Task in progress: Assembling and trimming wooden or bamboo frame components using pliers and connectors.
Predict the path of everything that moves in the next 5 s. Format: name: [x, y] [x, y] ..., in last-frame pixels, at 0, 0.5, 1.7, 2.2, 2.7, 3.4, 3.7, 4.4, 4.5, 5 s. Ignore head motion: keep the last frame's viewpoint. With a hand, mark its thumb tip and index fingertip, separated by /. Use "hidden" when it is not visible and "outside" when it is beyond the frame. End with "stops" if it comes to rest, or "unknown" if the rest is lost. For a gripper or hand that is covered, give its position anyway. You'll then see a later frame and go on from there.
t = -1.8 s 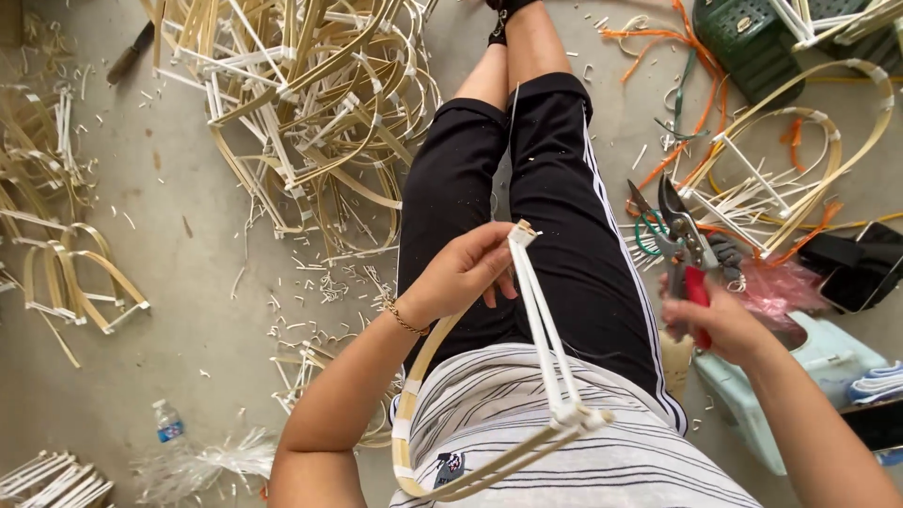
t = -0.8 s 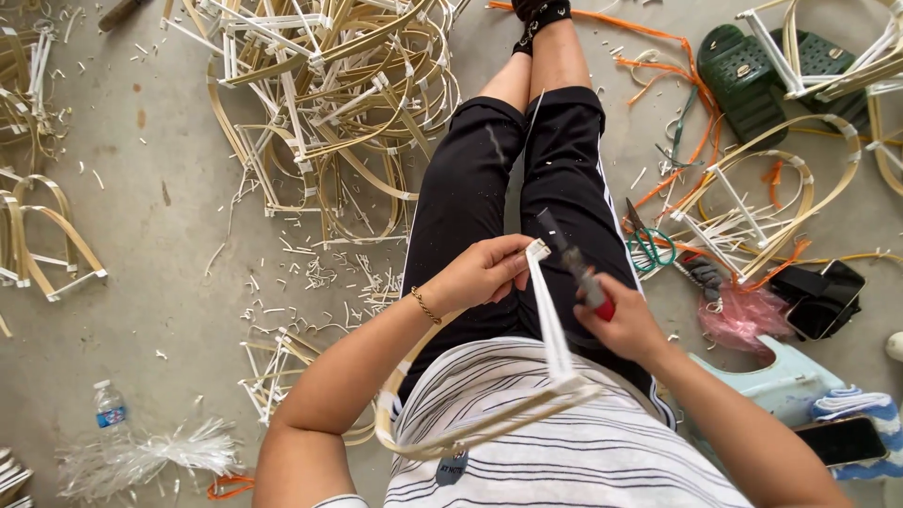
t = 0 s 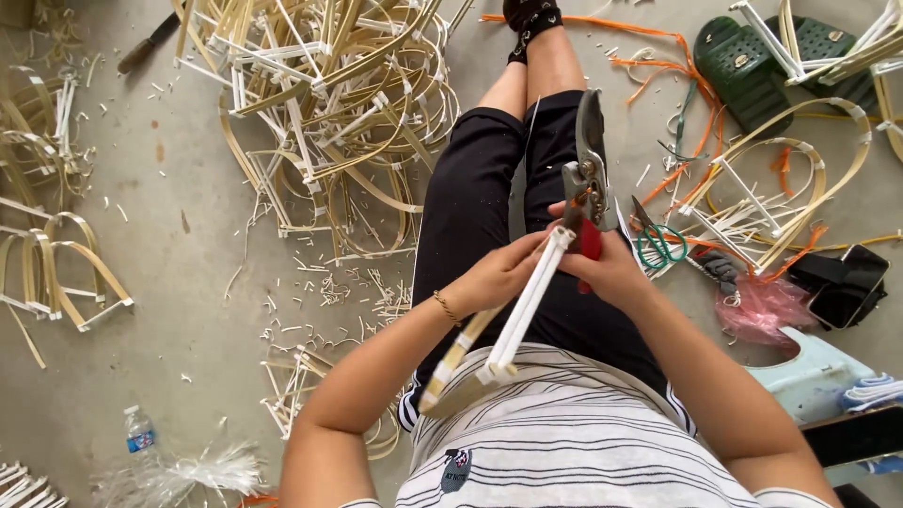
red-handled pruning shears: [587, 198] [623, 273] [591, 293] [573, 289] [650, 216] [652, 252] [652, 252] hidden hidden hidden
U-shaped bamboo frame with white crossbar: [494, 325] [485, 372] [465, 366] [459, 359] [337, 122] hidden hidden hidden hidden hidden
U-shaped bamboo frame with white crossbar: [785, 176] [785, 176] [785, 176] [785, 176] [785, 176] [785, 176] [776, 176] [597, 225] [587, 234] [585, 251]
left hand: [539, 254]/[550, 239] [538, 259]/[526, 293] [531, 258]/[526, 300] [521, 261]/[516, 300] [317, 124]/[333, 130] [492, 190]/[467, 149] [492, 183]/[467, 145] [535, 159]/[535, 127] [522, 167]/[517, 132] [509, 179]/[516, 176]
right hand: [559, 258]/[557, 215] [620, 333]/[618, 303] [601, 346]/[590, 270] [584, 324]/[584, 278] [637, 266]/[663, 224] [716, 214]/[737, 198] [741, 211]/[742, 194] [689, 229]/[676, 208] [676, 232]/[662, 210] [663, 266]/[661, 246]

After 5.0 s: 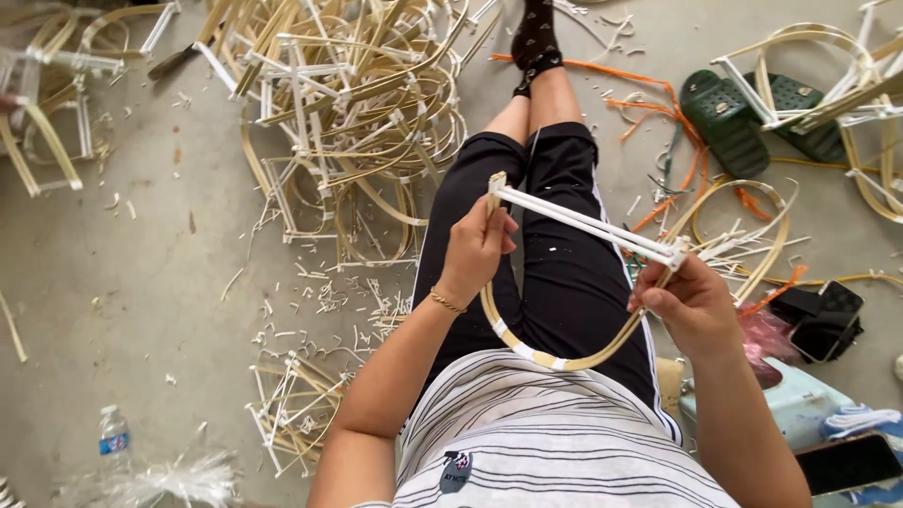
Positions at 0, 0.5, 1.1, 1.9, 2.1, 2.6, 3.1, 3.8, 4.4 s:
U-shaped bamboo frame with white crossbar: [576, 279] [557, 221] [562, 210] hidden hidden hidden hidden hidden hidden
U-shaped bamboo frame with white crossbar: [722, 247] [722, 247] [722, 247] [715, 239] [721, 209] [562, 236] [569, 226] [588, 251] [181, 153]
short orange strap: [773, 294] [773, 294] [773, 294] [773, 294] [755, 311] [705, 360] [643, 141] [679, 176] [810, 273]
left hand: [504, 209]/[510, 207] [469, 163]/[481, 167] [472, 170]/[488, 173] [464, 222]/[437, 187] [491, 224]/[470, 182] [483, 193]/[486, 182] [483, 214]/[492, 207] [509, 233]/[518, 228] [159, 192]/[170, 183]
right hand: [651, 295]/[648, 276] [621, 309]/[613, 268] [656, 272]/[617, 264] [667, 272]/[669, 262] [704, 242]/[709, 242] [707, 270]/[712, 231] [751, 254]/[691, 172] [553, 263]/[544, 264] [804, 293]/[813, 298]

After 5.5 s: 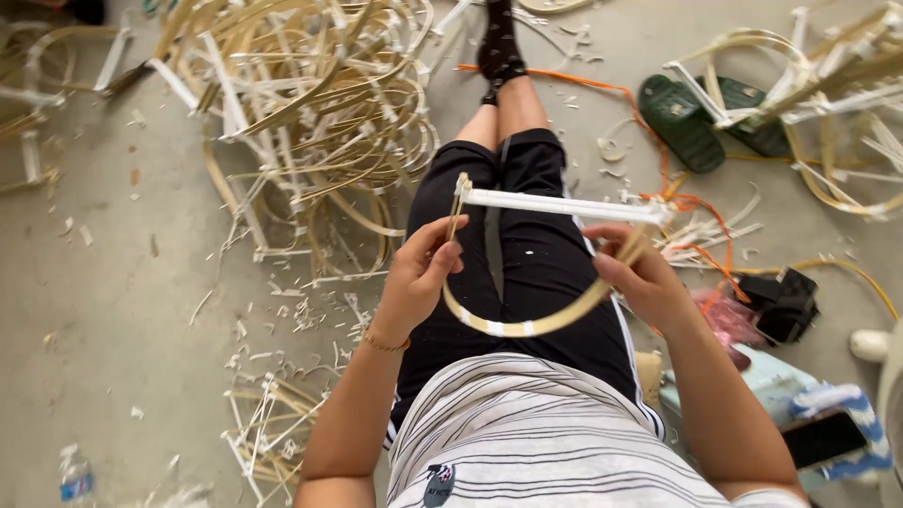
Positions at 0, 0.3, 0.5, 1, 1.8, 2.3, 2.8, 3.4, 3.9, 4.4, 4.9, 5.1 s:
red-handled pruning shears: hidden hidden hidden hidden hidden hidden hidden [569, 329] [610, 301] [560, 311] [555, 271] [613, 242]
U-shaped bamboo frame with white crossbar: [547, 261] [542, 280] [544, 270] [536, 321] [541, 321] [491, 319] [558, 282] [451, 291] [452, 354] [469, 381] [433, 349] [279, 126]
left hand: [457, 247]/[464, 222] [443, 246]/[460, 224] [443, 240]/[461, 216] [591, 229]/[606, 195] [562, 308]/[554, 311] [555, 321]/[549, 314] [559, 271]/[556, 241] [464, 189]/[471, 193] [510, 245]/[528, 243] [506, 271]/[521, 272] [482, 251]/[497, 250] [266, 125]/[269, 122]
right hand: [598, 263]/[584, 239] [593, 309]/[584, 273] [596, 301]/[590, 266] [551, 232]/[543, 227] [577, 300]/[580, 324] [569, 314]/[574, 328] [637, 240]/[632, 236] [580, 343]/[590, 322] [607, 343]/[604, 312] [574, 363]/[556, 290] [554, 307]/[558, 284] [598, 285]/[598, 252]

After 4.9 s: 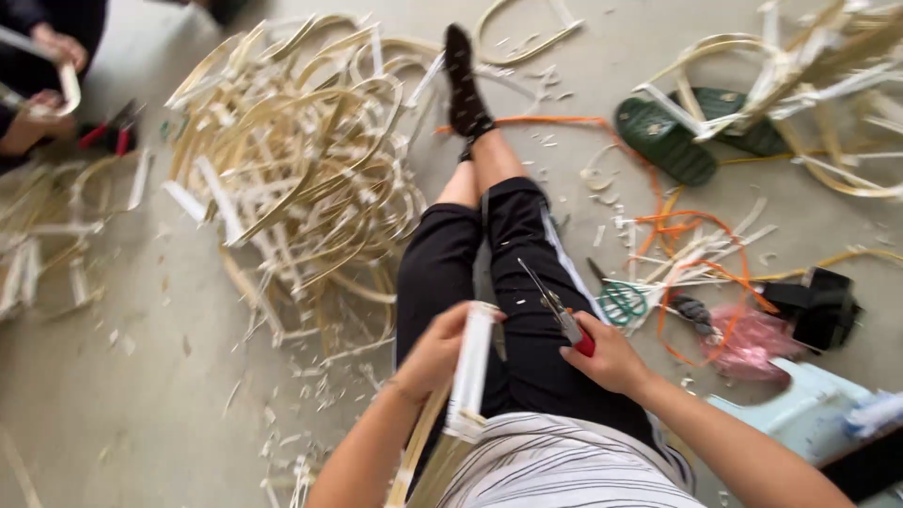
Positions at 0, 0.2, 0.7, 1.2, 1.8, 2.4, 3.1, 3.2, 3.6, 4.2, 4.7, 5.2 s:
red-handled pruning shears: [562, 313] [616, 274] [626, 309] [616, 310] hidden hidden hidden hidden hidden hidden hidden hidden
U-shaped bamboo frame with white crossbar: [444, 416] [285, 235] hidden hidden hidden hidden hidden hidden hidden hidden hidden hidden
U-shaped bamboo frame with white crossbar: [713, 85] [713, 85] [713, 85] [713, 85] [713, 85] [713, 85] [713, 85] [713, 85] [713, 85] [688, 100] [677, 96] [670, 182]
U-shaped bamboo frame with white crossbar: hidden hidden hidden hidden hidden hidden hidden hidden [777, 104] [777, 104] [739, 112] [609, 220]
left hand: [477, 314]/[492, 310] [274, 237]/[278, 233] [467, 276]/[426, 243] [448, 251]/[442, 238] [446, 249]/[437, 233] [388, 300]/[368, 276] [440, 308]/[426, 275] [475, 293]/[469, 259] [501, 259]/[500, 233] [458, 261]/[457, 241] [445, 274]/[445, 251] [429, 287]/[428, 268]
right hand: [565, 351]/[566, 327] [607, 321]/[604, 286] [631, 335]/[634, 325] [616, 342]/[615, 337] [632, 333]/[624, 330] [638, 371]/[634, 370] [646, 396]/[645, 388] [644, 387]/[644, 384] [682, 248]/[701, 246] [674, 182]/[681, 182] [707, 138]/[729, 137] [677, 236]/[672, 239]

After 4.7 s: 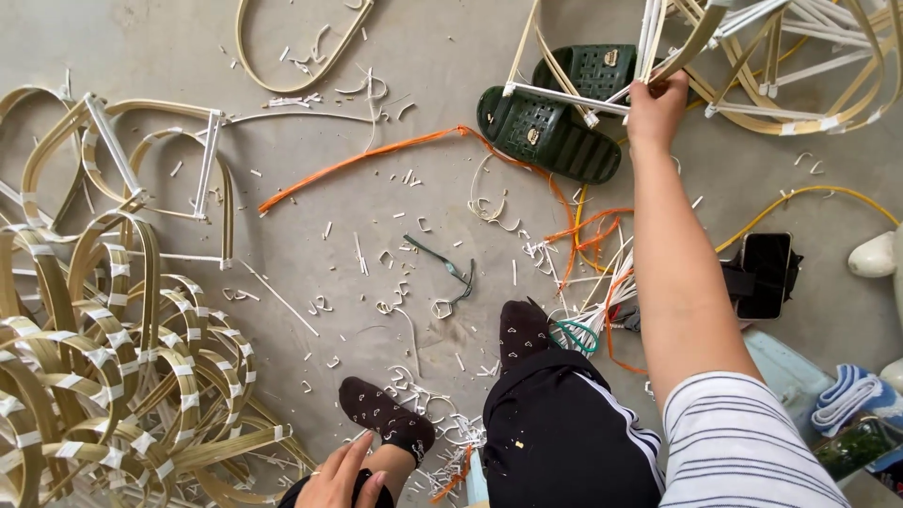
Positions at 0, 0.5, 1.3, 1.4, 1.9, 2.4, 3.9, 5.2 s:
U-shaped bamboo frame with white crossbar: [578, 49] [604, 204] [554, 258] [554, 258] [554, 258] [554, 258] [554, 258] hidden
U-shaped bamboo frame with white crossbar: [677, 35] [541, 264] [505, 321] [505, 321] [505, 321] [505, 321] [505, 321] hidden
bunch of bamboo frames: [804, 63] [804, 63] [776, 77] [772, 92] [664, 260] [628, 270] stops
small bunch of bamboo frames: hidden hidden hidden hidden [720, 39] [714, 60] [760, 141] [760, 141]
U-shaped bamboo frame with white crossbar: hidden [572, 38] [572, 38] [572, 38] [572, 38] [572, 38] [570, 35] outside
left hand: [383, 475]/[367, 431] [373, 462]/[359, 428] [334, 466]/[321, 446] [340, 466]/[326, 444] [353, 469]/[339, 443] [345, 478]/[330, 454] [360, 484]/[343, 450] outside
right hand: [635, 81]/[666, 71] [628, 267]/[621, 255] [714, 55]/[751, 36] [714, 79]/[726, 71] [609, 346]/[611, 332] [735, 63]/[767, 9] [540, 81]/[541, 75] outside

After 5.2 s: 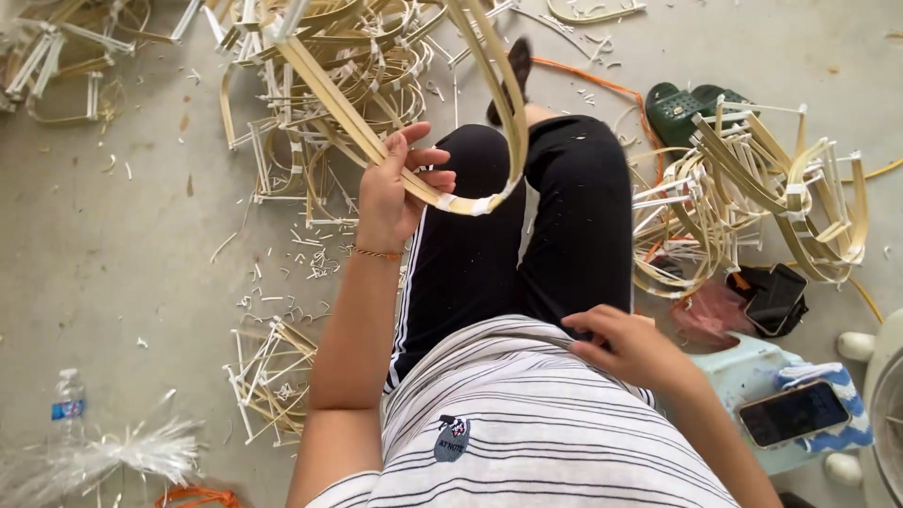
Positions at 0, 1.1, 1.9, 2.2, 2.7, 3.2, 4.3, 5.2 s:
U-shaped bamboo frame with white crossbar: [409, 106] [527, 203] [550, 184] [514, 211] [491, 220] [530, 269] [575, 224] [425, 156]
left hand: [395, 136]/[424, 128] [479, 150]/[475, 139] [475, 118]/[492, 106] [567, 129]/[585, 122] [541, 176]/[552, 153] [546, 231]/[541, 243] [564, 209]/[576, 185] [455, 133]/[460, 132]
right hand: [578, 342]/[570, 319] [582, 197]/[583, 176] [594, 188]/[598, 165] [562, 187]/[557, 180] [596, 183]/[572, 208] [568, 243]/[580, 275] [628, 216]/[621, 226] [617, 280]/[622, 299]

